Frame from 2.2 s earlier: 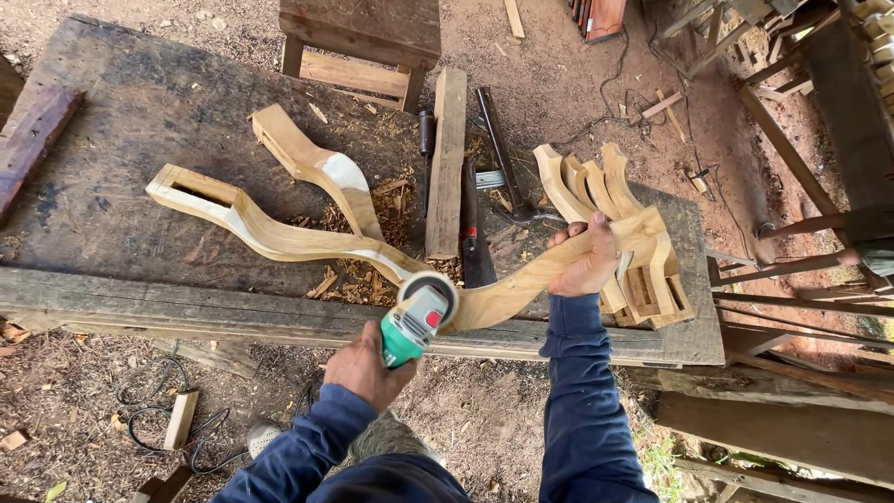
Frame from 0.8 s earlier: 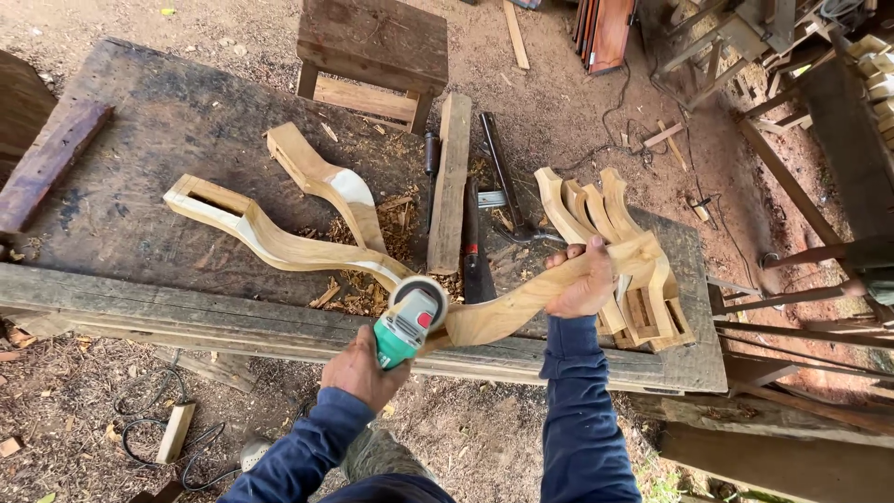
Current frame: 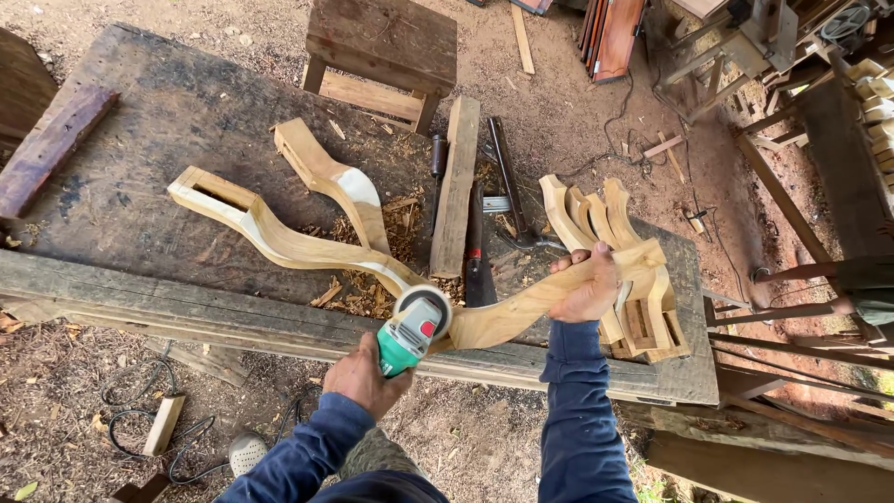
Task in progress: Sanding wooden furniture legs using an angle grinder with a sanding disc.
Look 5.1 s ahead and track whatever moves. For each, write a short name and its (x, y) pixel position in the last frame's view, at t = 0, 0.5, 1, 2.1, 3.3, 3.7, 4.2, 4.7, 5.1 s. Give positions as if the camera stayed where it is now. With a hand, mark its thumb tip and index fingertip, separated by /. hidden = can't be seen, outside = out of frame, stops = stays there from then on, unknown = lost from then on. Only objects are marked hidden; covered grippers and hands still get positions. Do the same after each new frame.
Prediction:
green and grey angle grinder: (412, 333) (389, 313) (362, 327) (413, 349) (407, 340) (407, 338) (313, 358) (254, 399) (295, 391)
curved wooden leg with a pale patch: (531, 303) (528, 305) (525, 300) (525, 277) (526, 277) (526, 275) (483, 251) (332, 293) (329, 308)
left hand: (404, 372)/(377, 353) (393, 355)/(362, 341) (369, 368)/(336, 353) (407, 389)/(376, 367) (402, 379)/(371, 358) (400, 380)/(369, 359) (334, 393)/(295, 387) (286, 430)/(247, 412) (313, 422)/(278, 408)
right hand: (603, 247)/(596, 249) (603, 248)/(595, 251) (628, 265)/(597, 254) (620, 244)/(583, 221) (617, 241)/(580, 220) (617, 241)/(580, 219) (453, 286)/(476, 254) (382, 325)/(379, 279) (438, 368)/(441, 335)

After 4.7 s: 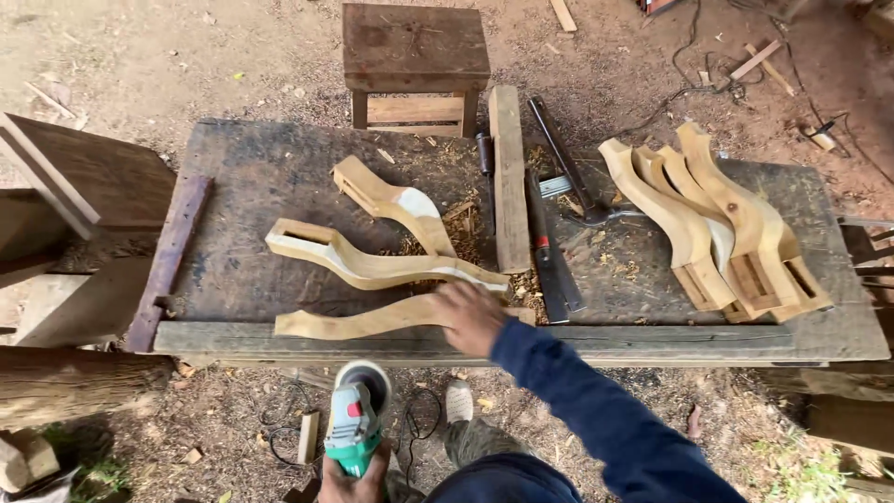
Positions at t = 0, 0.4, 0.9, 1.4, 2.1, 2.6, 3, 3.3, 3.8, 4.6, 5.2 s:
green and grey angle grinder: (353, 421) (384, 409) (427, 366) (425, 367) (435, 357) (425, 358) (436, 352) (432, 354) (431, 366) (426, 373) (391, 378)
left hand: (384, 444)/(350, 432) (403, 435)/(374, 426) (447, 394)/(416, 387) (445, 395)/(411, 400) (453, 387)/(423, 388) (445, 387)/(413, 392) (455, 382)/(425, 383) (451, 384)/(420, 389) (450, 397)/(422, 392) (446, 402)/(415, 406) (414, 402)/(384, 400)
right hand: (449, 336)/(437, 294) (513, 367)/(510, 335) (506, 390)/(503, 336) (504, 391)/(502, 338) (504, 394)/(504, 342) (507, 396)/(505, 344) (507, 395)/(505, 343) (506, 395)/(505, 344) (506, 395)/(505, 343) (506, 393)/(506, 341) (506, 387)/(510, 338)

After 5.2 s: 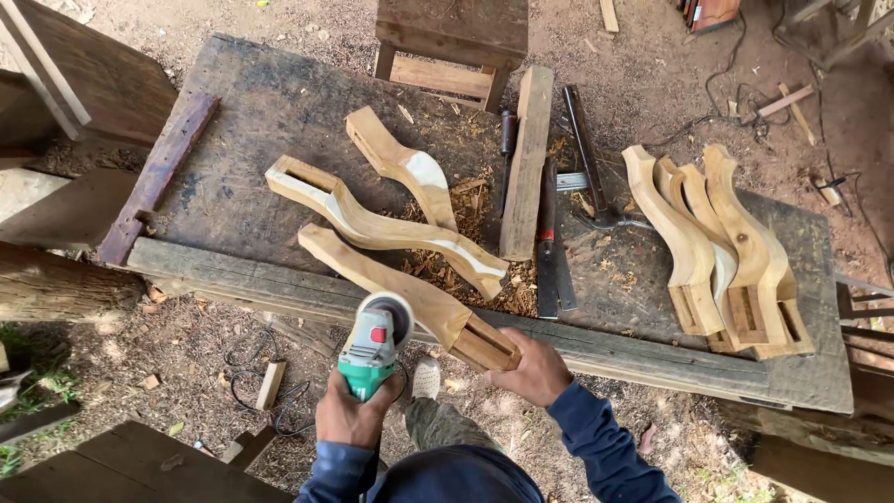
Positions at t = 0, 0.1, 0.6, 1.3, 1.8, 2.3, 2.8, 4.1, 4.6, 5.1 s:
green and grey angle grinder: (373, 348) (368, 351) (410, 342) (412, 341) (403, 348) (416, 340) (404, 348) hidden hidden hidden
curved wooden leg with a pale patch: (405, 292) (405, 294) (394, 297) (395, 295) (394, 294) (395, 296) (395, 292) (418, 251) (442, 188) (424, 170)
left hand: (392, 377)/(362, 369) (390, 379)/(360, 366) (425, 377)/(399, 367) (426, 377)/(398, 367) (419, 382)/(388, 375) (431, 375)/(406, 361) (418, 384)/(389, 375) unknown
right hand: (487, 379)/(501, 331) (491, 372)/(493, 338) (490, 367)/(482, 347) (490, 367)/(484, 348) (491, 365)/(485, 346) (489, 367)/(484, 347) (490, 365)/(485, 346) (508, 341)/(502, 311) (507, 275)/(515, 247) (503, 245)/(521, 204)

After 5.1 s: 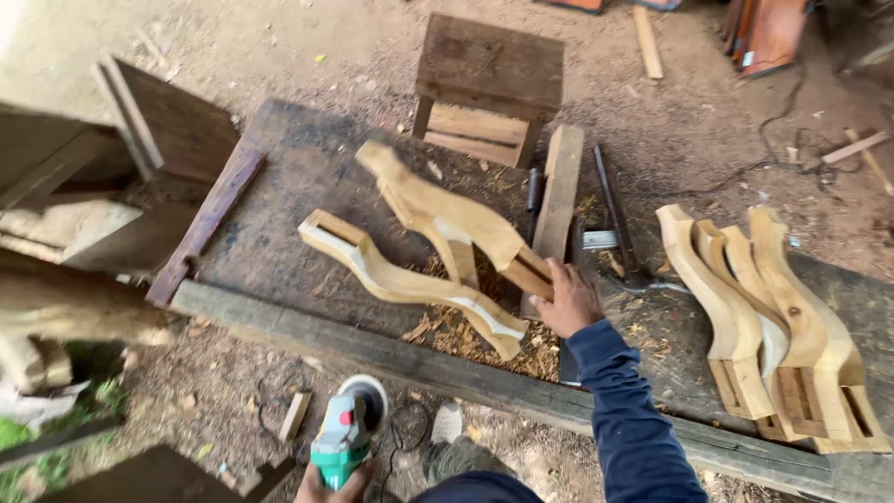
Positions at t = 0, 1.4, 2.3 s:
green and grey angle grinder: hidden (307, 476) (289, 463)
curved wooden leg with a pale patch: (458, 217) (481, 206) (481, 206)
curved wooden leg with white streaks: (405, 286) (368, 311) (366, 288)
right hand: (533, 297)/(554, 256) (419, 242)/(372, 229) (434, 374)/(445, 322)

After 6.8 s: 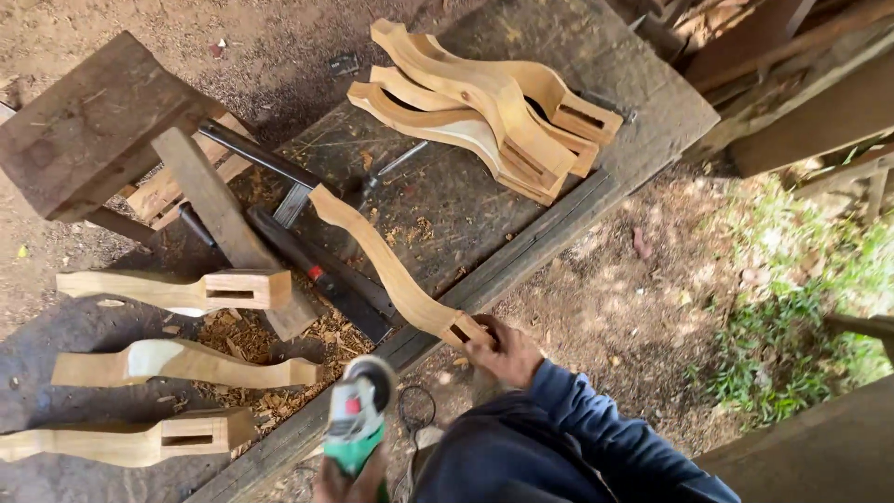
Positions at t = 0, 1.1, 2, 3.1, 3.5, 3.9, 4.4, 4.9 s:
green and grey angle grinder: (355, 416) (412, 340) (411, 342) (397, 343) (397, 346) (394, 348) (391, 352) (383, 353)
plain curved wooden leg: (395, 277) (378, 268) (377, 267) (378, 262) stops
left hand: (384, 443)/(370, 413) (430, 376)/(391, 368) (429, 377)/(387, 368) (413, 379)/(375, 367) (414, 381)/(371, 363) (412, 384)/(374, 365) (412, 385)/(370, 364) (403, 389)/(363, 371)
right hand: (469, 346)/(475, 320) (451, 369)/(463, 318) (451, 373)/(457, 325) (451, 366)/(459, 318) (451, 364)/(458, 316) stops

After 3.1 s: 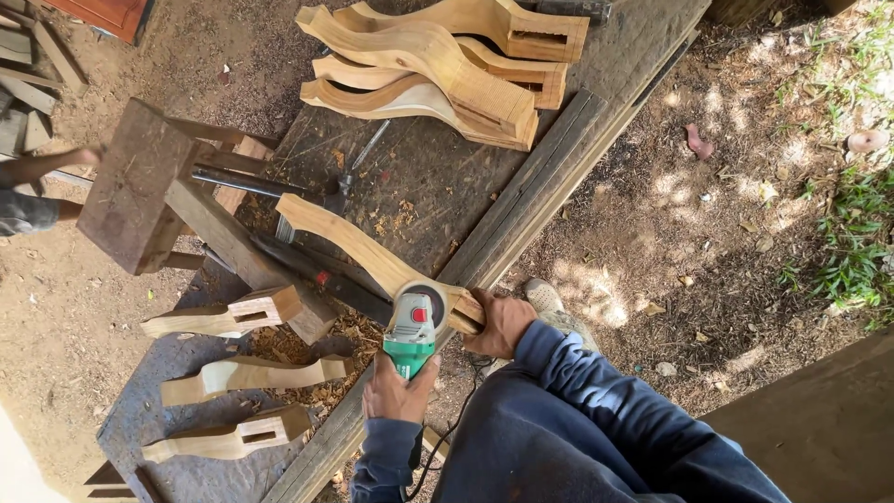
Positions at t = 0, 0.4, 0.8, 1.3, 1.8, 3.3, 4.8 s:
green and grey angle grinder: (412, 328) (412, 332) (409, 334) (406, 338) (402, 340) (407, 315) (409, 309)
left hand: (431, 359)/(400, 354) (431, 361)/(395, 351) (430, 364)/(397, 352) (429, 365)/(392, 352) (425, 370)/(391, 360) (430, 345)/(401, 338) (432, 337)/(403, 328)

